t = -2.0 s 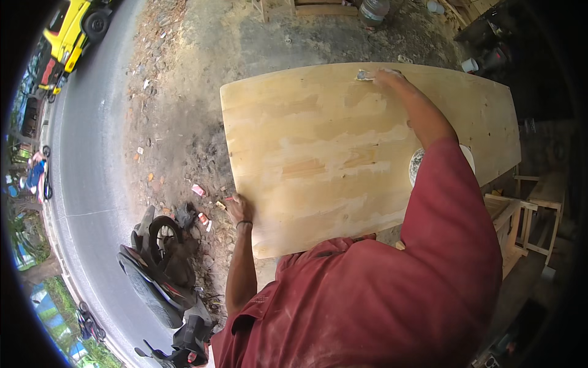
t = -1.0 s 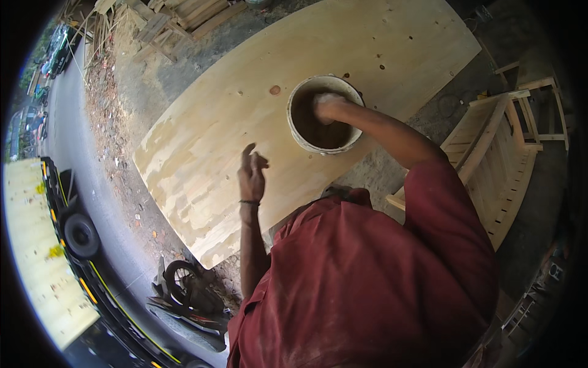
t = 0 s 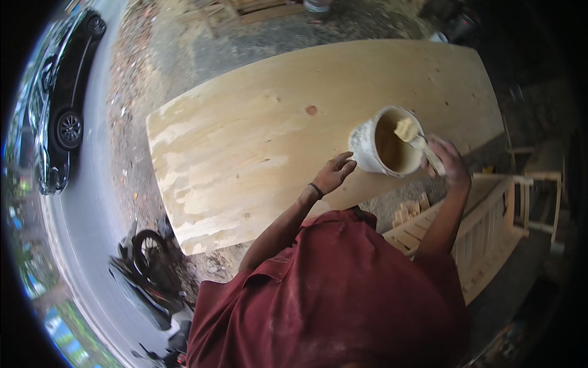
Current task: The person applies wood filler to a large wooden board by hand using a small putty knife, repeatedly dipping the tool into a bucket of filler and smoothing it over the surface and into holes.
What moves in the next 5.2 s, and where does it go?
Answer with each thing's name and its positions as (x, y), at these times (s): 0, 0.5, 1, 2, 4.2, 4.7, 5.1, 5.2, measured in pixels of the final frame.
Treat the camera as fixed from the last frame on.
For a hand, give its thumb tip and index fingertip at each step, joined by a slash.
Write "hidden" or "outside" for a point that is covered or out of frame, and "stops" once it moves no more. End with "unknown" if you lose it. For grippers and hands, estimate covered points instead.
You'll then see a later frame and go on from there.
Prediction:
small putty knife: (417, 142) (262, 93) (246, 96) (309, 77) (330, 71) (315, 84) (320, 77) (326, 70)
left hand: (349, 163)/(344, 148) (233, 170)/(218, 163) (233, 173)/(217, 165) (230, 174)/(215, 166) unknown
right hand: (432, 142)/(420, 145) (267, 95)/(264, 89) (248, 99)/(254, 96) (309, 81)/(312, 79) (330, 74)/(331, 70) (314, 91)/(317, 89) (317, 79)/(322, 80) (323, 69)/(330, 73)

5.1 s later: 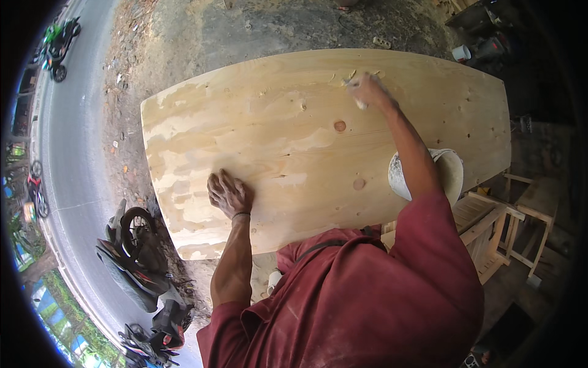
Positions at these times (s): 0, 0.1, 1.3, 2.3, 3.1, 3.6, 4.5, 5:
small putty knife: (353, 86) (361, 79) (310, 78) (313, 63) (355, 65) (373, 61) (361, 67) (368, 61)
right hand: (350, 88)/(355, 89) (357, 77)/(364, 83) (320, 83)/(312, 79) (312, 69)/(317, 68) (358, 74)/(360, 73) (368, 62)/(373, 65) (358, 70)/(360, 67) (373, 67)/(368, 58)

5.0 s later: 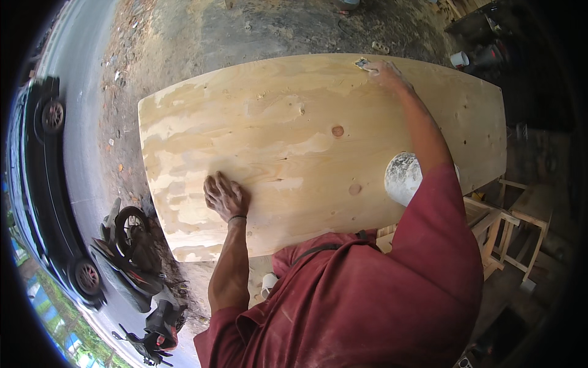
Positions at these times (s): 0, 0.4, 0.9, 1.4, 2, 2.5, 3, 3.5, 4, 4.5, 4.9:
small putty knife: (367, 66) (384, 76) (338, 99) (314, 101) (283, 116) (264, 71) (289, 50) (268, 53) (261, 55) (263, 70) (270, 73)
right hand: (371, 72)/(366, 63) (387, 79)/(387, 79) (340, 95)/(345, 96) (315, 102)/(321, 100) (272, 108)/(282, 106) (267, 78)/(268, 74) (299, 49)/(285, 51) (278, 51)/(265, 50) (270, 58)/(266, 54) (267, 75)/(271, 70) (270, 71)/(267, 68)

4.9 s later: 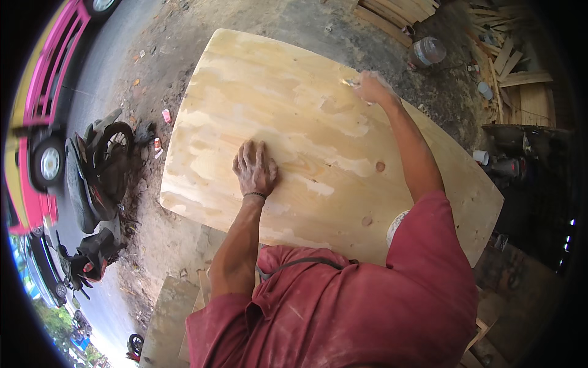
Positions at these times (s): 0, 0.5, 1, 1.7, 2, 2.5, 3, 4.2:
small putty knife: (355, 86) (380, 85) (365, 59) (393, 86) (371, 193) (360, 254) (338, 262) (366, 179)
left hand: (271, 163)/(262, 143) (272, 163)/(263, 143) (271, 162)/(263, 141) (270, 163)/(261, 143) (268, 158)/(260, 139) (260, 164)/(255, 146) (184, 257)/(183, 258) (193, 267)/(193, 270)
right hand: (357, 85)/(354, 80) (393, 87)/(380, 84) (370, 56)/(368, 57) (401, 85)/(392, 86) (379, 199)/(370, 196) (352, 263)/(366, 255) (334, 270)/(347, 264) (366, 185)/(365, 178)

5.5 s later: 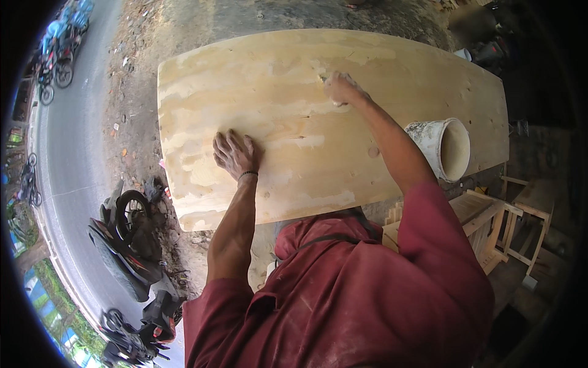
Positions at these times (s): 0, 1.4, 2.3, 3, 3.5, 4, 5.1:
small putty knife: (327, 83) (376, 86) (344, 89) (328, 79) (323, 67) (352, 108) (340, 103)
right hand: (331, 87)/(337, 86) (377, 87)/(375, 80) (340, 83)/(344, 92) (324, 76)/(335, 83) (336, 64)/(334, 61) (351, 121)/(351, 115) (344, 107)/(348, 106)

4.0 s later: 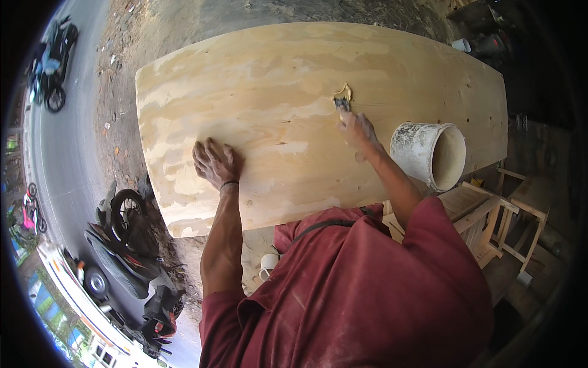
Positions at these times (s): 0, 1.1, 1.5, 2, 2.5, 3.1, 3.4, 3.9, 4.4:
small putty knife: (343, 108) (330, 103) (334, 96) (359, 94) (353, 101) (359, 101) (365, 113) (372, 94) (343, 117)
right hand: (341, 122)/(342, 115) (334, 108)/(339, 107) (336, 102)/(340, 100) (372, 100)/(363, 98) (355, 100)/(359, 98) (356, 111)/(358, 99) (364, 118)/(367, 123) (363, 93)/(369, 102) (343, 119)/(345, 123)

